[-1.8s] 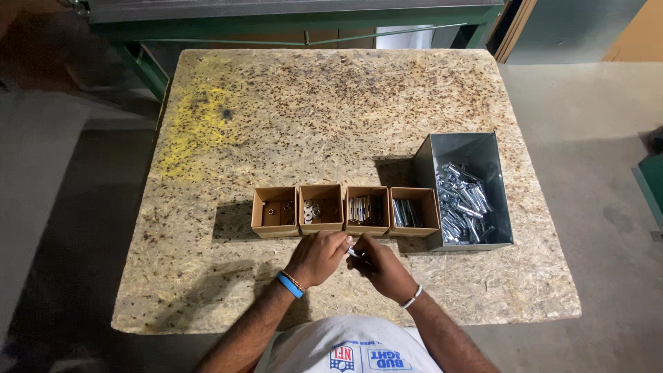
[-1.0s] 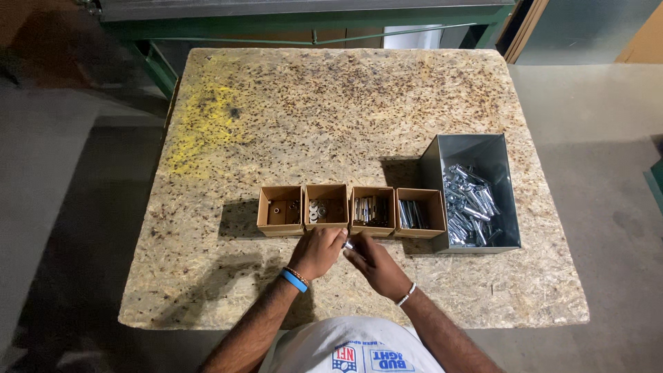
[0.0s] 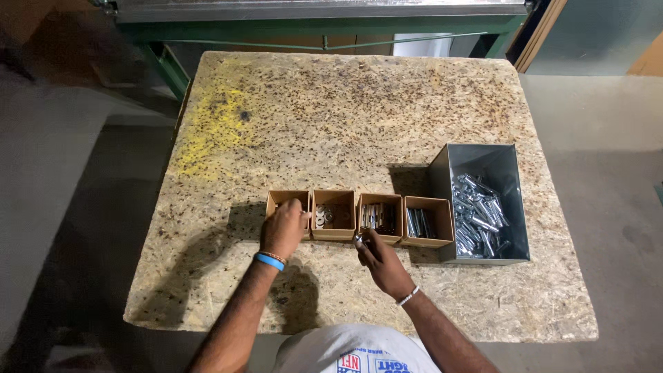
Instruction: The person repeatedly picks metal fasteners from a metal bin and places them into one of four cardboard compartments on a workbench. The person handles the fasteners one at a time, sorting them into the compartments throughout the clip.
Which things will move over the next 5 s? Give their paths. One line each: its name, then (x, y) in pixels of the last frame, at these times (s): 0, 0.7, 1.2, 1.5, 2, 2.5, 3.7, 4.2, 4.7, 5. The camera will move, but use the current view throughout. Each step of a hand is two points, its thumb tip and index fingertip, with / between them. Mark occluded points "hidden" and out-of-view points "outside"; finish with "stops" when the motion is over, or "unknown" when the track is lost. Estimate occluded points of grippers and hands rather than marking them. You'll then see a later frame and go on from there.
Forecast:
silver sleeve anchor bolt: (360, 240) (355, 239) (368, 237) (372, 240) (385, 250) (395, 263) (454, 216) hidden hidden hidden
silver sleeve anchor bolt: hidden hidden hidden hidden hidden hidden hidden hidden (505, 236) (445, 250)
left hand: (309, 217)/(301, 222) (350, 239)/(346, 231) (358, 227)/(352, 227) (375, 242)/(371, 235) (384, 232)/(382, 234) (390, 209)/(385, 208) (365, 242)/(360, 262) (375, 242)/(370, 261) (378, 245)/(369, 259) (389, 256)/(388, 244)
right hand: (355, 245)/(356, 246) (347, 244)/(347, 232) (371, 248)/(363, 238) (374, 245)/(373, 239) (381, 266)/(387, 255) (394, 273)/(389, 276) (448, 223)/(447, 213) (486, 244)/(492, 243) (494, 243)/(498, 248) (456, 250)/(444, 241)

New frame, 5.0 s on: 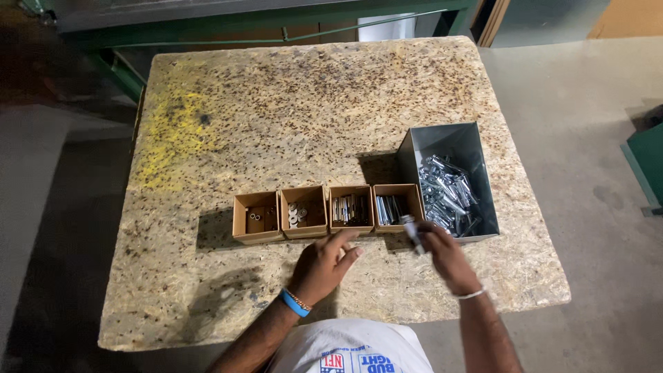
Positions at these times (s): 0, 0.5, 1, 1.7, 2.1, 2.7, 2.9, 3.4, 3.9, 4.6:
silver sleeve anchor bolt: (413, 235) (352, 261) (335, 253) (328, 240) (329, 222) (333, 222) (333, 222) (326, 205) (335, 232) (428, 220)
left hand: (356, 249)/(355, 237) (343, 256)/(344, 258) (328, 245)/(332, 250) (322, 232)/(317, 244) (322, 214)/(314, 231) (325, 208)/(320, 229) (315, 204)/(314, 227) (263, 215)/(254, 201) (333, 231)/(333, 238) (364, 197)/(360, 200)
right hand: (423, 234)/(412, 226) (352, 266)/(352, 249) (338, 257)/(332, 255) (329, 242)/(328, 247) (330, 231)/(328, 224) (332, 228)/(332, 221) (335, 228)/(335, 219) (327, 219)/(325, 204) (335, 239)/(331, 224) (419, 216)/(422, 213)

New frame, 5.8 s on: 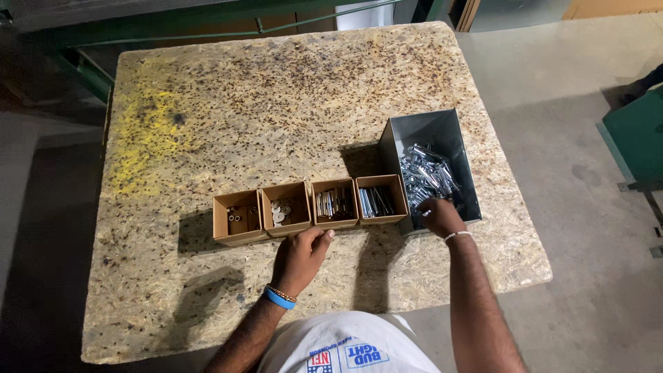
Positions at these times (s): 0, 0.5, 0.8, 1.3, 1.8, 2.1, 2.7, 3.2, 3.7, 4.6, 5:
silver sleeve anchor bolt: (427, 212) (426, 206) (367, 220) (325, 243) (307, 245) (303, 234) (293, 223) (284, 211) (294, 201) (321, 225) (405, 200)
left hand: (329, 233)/(324, 250) (339, 244)/(336, 244) (342, 237)/(345, 228) (307, 248)/(306, 245) (294, 238)/(295, 248) (289, 227)/(286, 243) (278, 211)/(275, 231) (274, 200)/(270, 225) (255, 200)/(252, 217) (314, 218)/(318, 226) (350, 197)/(340, 201)
right hand: (422, 219)/(418, 210) (438, 207)/(432, 198) (387, 214)/(387, 207) (345, 237)/(340, 237) (311, 255)/(309, 244) (306, 246)/(304, 232) (293, 225)/(291, 221) (282, 217)/(286, 206) (299, 213)/(295, 200) (315, 232)/(318, 216) (404, 212)/(404, 207)

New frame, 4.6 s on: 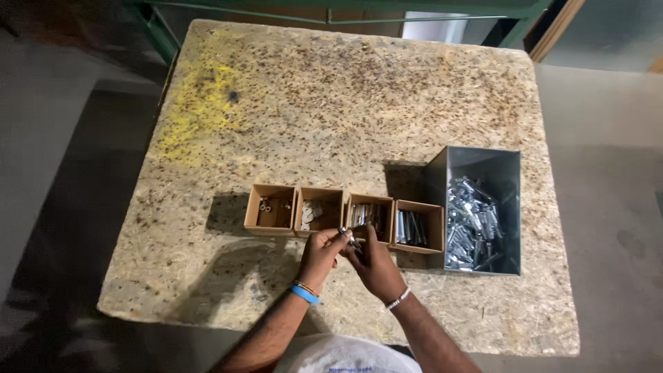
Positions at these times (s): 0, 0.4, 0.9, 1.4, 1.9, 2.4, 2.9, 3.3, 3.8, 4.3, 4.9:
silver sleeve anchor bolt: (352, 240) (441, 233) (444, 229) hidden hidden hidden hidden hidden hidden hidden hidden
silver sleeve anchor bolt: hidden hidden hidden (458, 248) (453, 226) (390, 248) (345, 244) (345, 247) (347, 232) (352, 231) (352, 229)
left hand: (347, 231)/(348, 239) (384, 215)/(372, 216) (390, 214)/(378, 225) (407, 256)/(388, 273) (414, 246)/(406, 245) (382, 251)/(384, 241) (338, 234)/(329, 246) (337, 235)/(329, 249) (343, 221)/(332, 242) (343, 224)/(343, 229) (346, 221)/(343, 229)
right hand: (345, 247)/(351, 231) (438, 246)/(438, 240) (435, 228)/(437, 215) (446, 243)/(452, 244) (454, 231)/(444, 234) (390, 250)/(386, 259) (342, 254)/(341, 239) (338, 261)/(343, 240) (349, 241)/(345, 232) (352, 238)/(347, 229) (353, 230)/(348, 229)

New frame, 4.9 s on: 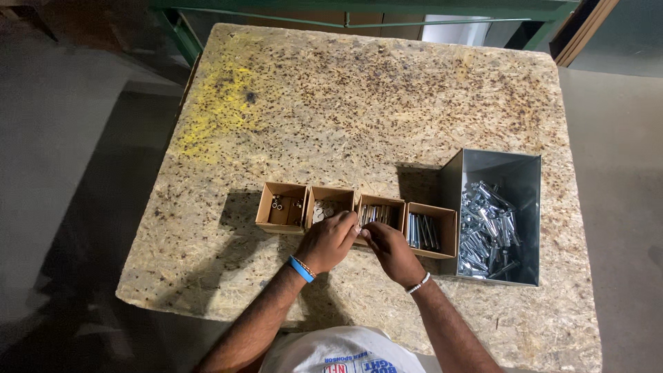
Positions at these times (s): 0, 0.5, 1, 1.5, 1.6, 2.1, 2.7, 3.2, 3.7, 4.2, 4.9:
silver sleeve anchor bolt: (362, 231) (369, 224) (358, 215) (382, 214) (379, 218) (434, 216) (426, 217) hidden hidden hidden hidden
silver sleeve anchor bolt: hidden hidden hidden hidden hidden hidden hidden hidden hidden (483, 260) (466, 250)
left hand: (356, 223)/(353, 231) (320, 201)/(314, 206) (301, 208)/(294, 202) (353, 237)/(351, 240) (369, 228)/(370, 234) (397, 216)/(382, 217) (387, 217)/(377, 224) (385, 235)/(386, 225) (386, 236)/(382, 227) (379, 232)/(376, 227) (379, 214)/(374, 206)
right hand: (363, 232)/(358, 232) (366, 228)/(364, 224) (355, 224)/(354, 213) (381, 222)/(382, 211) (377, 226)/(381, 220) (430, 228)/(433, 223) (425, 226)/(427, 216) (487, 247)/(490, 238) (482, 263)/(484, 256) (474, 259)/(480, 254) (456, 249)/(458, 247)

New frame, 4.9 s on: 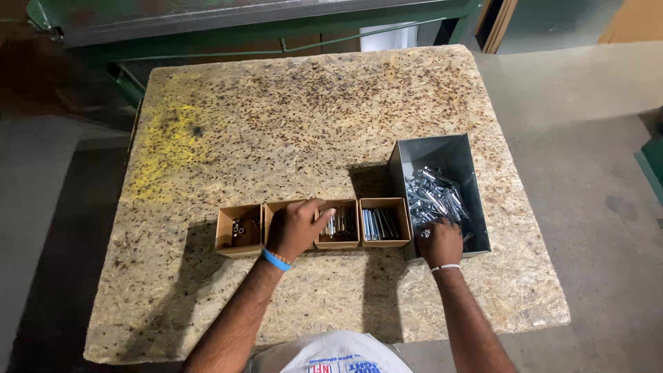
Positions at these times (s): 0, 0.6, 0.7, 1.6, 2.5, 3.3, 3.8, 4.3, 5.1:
silver sleeve anchor bolt: (426, 233) (356, 249) (351, 254) (313, 253) (298, 233) (298, 222) (304, 240) (372, 226) (379, 207)
left hand: (330, 215)/(324, 208) (348, 252)/(349, 240) (342, 255)/(343, 247) (298, 241)/(293, 256) (260, 225)/(256, 229) (247, 235)/(243, 222) (303, 243)/(305, 253) (349, 212)/(337, 221) (332, 220)/(328, 229)
right hand: (417, 234)/(418, 232) (360, 243)/(351, 250) (354, 246)/(348, 258) (305, 262)/(310, 248) (298, 240)/(303, 235) (296, 229)/(293, 217) (307, 251)/(303, 237) (371, 241)/(368, 233) (382, 213)/(378, 209)

